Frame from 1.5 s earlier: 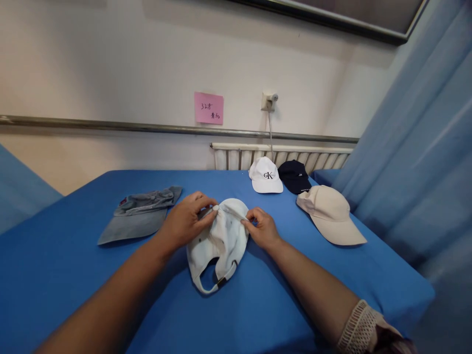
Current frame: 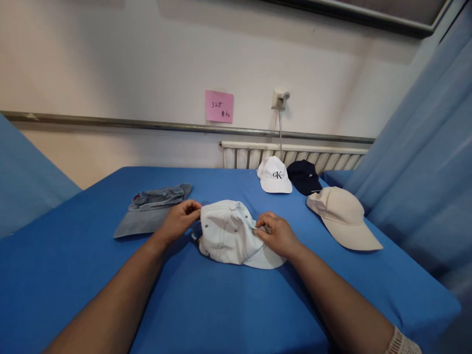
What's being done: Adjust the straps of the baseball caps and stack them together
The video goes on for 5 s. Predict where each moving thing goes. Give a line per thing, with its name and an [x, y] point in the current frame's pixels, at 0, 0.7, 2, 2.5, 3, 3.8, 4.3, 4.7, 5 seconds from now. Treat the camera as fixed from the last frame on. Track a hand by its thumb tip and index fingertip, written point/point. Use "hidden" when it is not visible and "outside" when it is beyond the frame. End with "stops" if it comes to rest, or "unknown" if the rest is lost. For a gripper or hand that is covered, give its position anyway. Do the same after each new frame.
pale blue Polo baseball cap: [235, 234] [237, 237] [239, 244] [234, 246] [247, 225] [248, 236] [242, 231] stops
left hand: [205, 210]/[201, 213] [218, 211]/[218, 202] [219, 217]/[225, 205] [217, 214]/[222, 206] [207, 208]/[206, 199] [230, 221]/[232, 215] [214, 210]/[210, 204] [217, 213]/[212, 209] [219, 211]/[213, 209]
right hand: [256, 232]/[256, 230] [259, 219]/[260, 222] [260, 221]/[261, 227] [251, 238]/[254, 237] [268, 218]/[270, 221] [257, 227]/[260, 230] [256, 228]/[259, 232] [257, 220]/[258, 213] [253, 210]/[252, 206]

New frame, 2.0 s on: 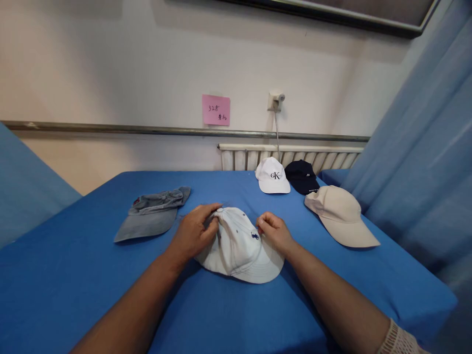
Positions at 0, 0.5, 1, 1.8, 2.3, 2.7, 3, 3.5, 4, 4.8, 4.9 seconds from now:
pale blue Polo baseball cap: [237, 245] [232, 247] [245, 225] [247, 236] [240, 232] [239, 233] [239, 232] [242, 235] [248, 235] stops
left hand: [217, 218]/[223, 206] [215, 216]/[220, 208] [205, 210]/[204, 202] [229, 223]/[231, 217] [213, 212]/[209, 207] [216, 215]/[210, 211] [218, 213]/[212, 211] [223, 215]/[216, 213] [223, 213]/[218, 212] [229, 217]/[229, 219] [229, 217]/[228, 219]
right hand: [258, 221]/[259, 227] [250, 239]/[252, 237] [266, 218]/[268, 222] [256, 227]/[258, 230] [254, 228]/[257, 233] [255, 220]/[257, 214] [251, 211]/[251, 207] [255, 215]/[251, 206] [270, 207]/[265, 205] [273, 208]/[268, 204] [275, 209]/[271, 207]

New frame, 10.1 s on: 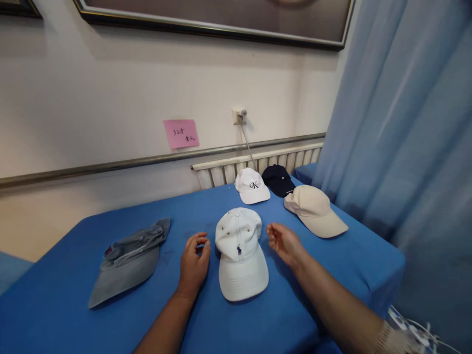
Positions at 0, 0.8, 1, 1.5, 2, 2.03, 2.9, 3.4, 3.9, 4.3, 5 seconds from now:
pale blue Polo baseball cap: [240, 252] [248, 231] [266, 218] [279, 216] [279, 217] stops
gray baseball cap with white lettering: [131, 260] [131, 260] [131, 260] [131, 260] [131, 260] [131, 260] [124, 264] [127, 261] [130, 262] [177, 246] [194, 241]
left hand: [209, 242]/[210, 244] [215, 250]/[215, 252] [215, 250]/[215, 252] [217, 252]/[217, 254] [218, 254]/[218, 256] [218, 254]/[218, 256] [158, 250]/[154, 244] [157, 253]/[150, 253] [162, 252]/[157, 251] [192, 250]/[196, 248] [203, 257]/[204, 247]
right hand: [269, 227]/[268, 232] [271, 249]/[271, 249] [290, 236]/[293, 237] [303, 236]/[304, 236] [302, 239]/[303, 237] [301, 239]/[303, 238] [240, 268]/[241, 259] [227, 259]/[225, 256] [227, 261]/[224, 260] [236, 245]/[233, 241] [242, 240]/[238, 239]

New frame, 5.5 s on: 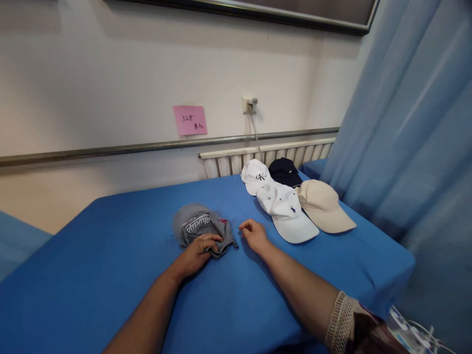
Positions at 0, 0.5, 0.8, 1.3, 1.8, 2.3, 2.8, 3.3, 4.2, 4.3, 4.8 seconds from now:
gray baseball cap with white lettering: [203, 228] [218, 228] [221, 222] [220, 223] [216, 222] stops
left hand: [207, 255]/[217, 256] [213, 247]/[219, 251] [206, 246]/[213, 230] [225, 261]/[236, 254] [224, 244]/[227, 248] [224, 243]/[225, 242] [225, 245]/[225, 245] [224, 244]/[226, 243] [227, 247]/[225, 251] [227, 246]/[225, 251] [228, 248]/[229, 241]
right hand: [244, 230]/[240, 229] [237, 231]/[237, 224] [246, 221]/[245, 214] [238, 251]/[236, 247] [232, 240]/[235, 236] [233, 246]/[226, 238] [231, 251]/[226, 246] [231, 249]/[229, 242] [228, 252]/[226, 247] [227, 253]/[226, 248] [231, 246]/[230, 244]

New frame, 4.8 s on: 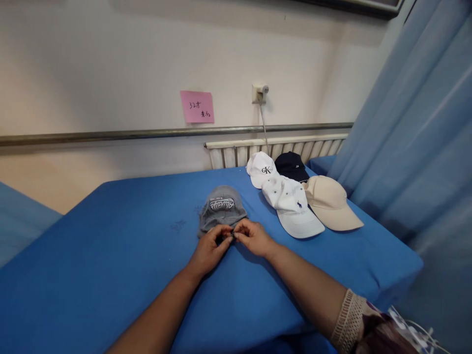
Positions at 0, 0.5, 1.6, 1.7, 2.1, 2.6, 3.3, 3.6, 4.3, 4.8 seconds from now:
left hand: [233, 238]/[234, 232] [236, 241]/[235, 238] [236, 242]/[237, 238] [236, 241]/[235, 241] [227, 232]/[226, 235] [229, 234]/[230, 239] [227, 234]/[226, 239] [225, 232]/[226, 236] [224, 232]/[222, 235] [224, 236]/[220, 242]
right hand: [235, 236]/[235, 234] [238, 235]/[238, 233] [238, 233]/[240, 231] [237, 233]/[239, 232] [236, 234]/[234, 230] [232, 242]/[226, 233] [228, 242]/[228, 236] [228, 242]/[228, 235] stops

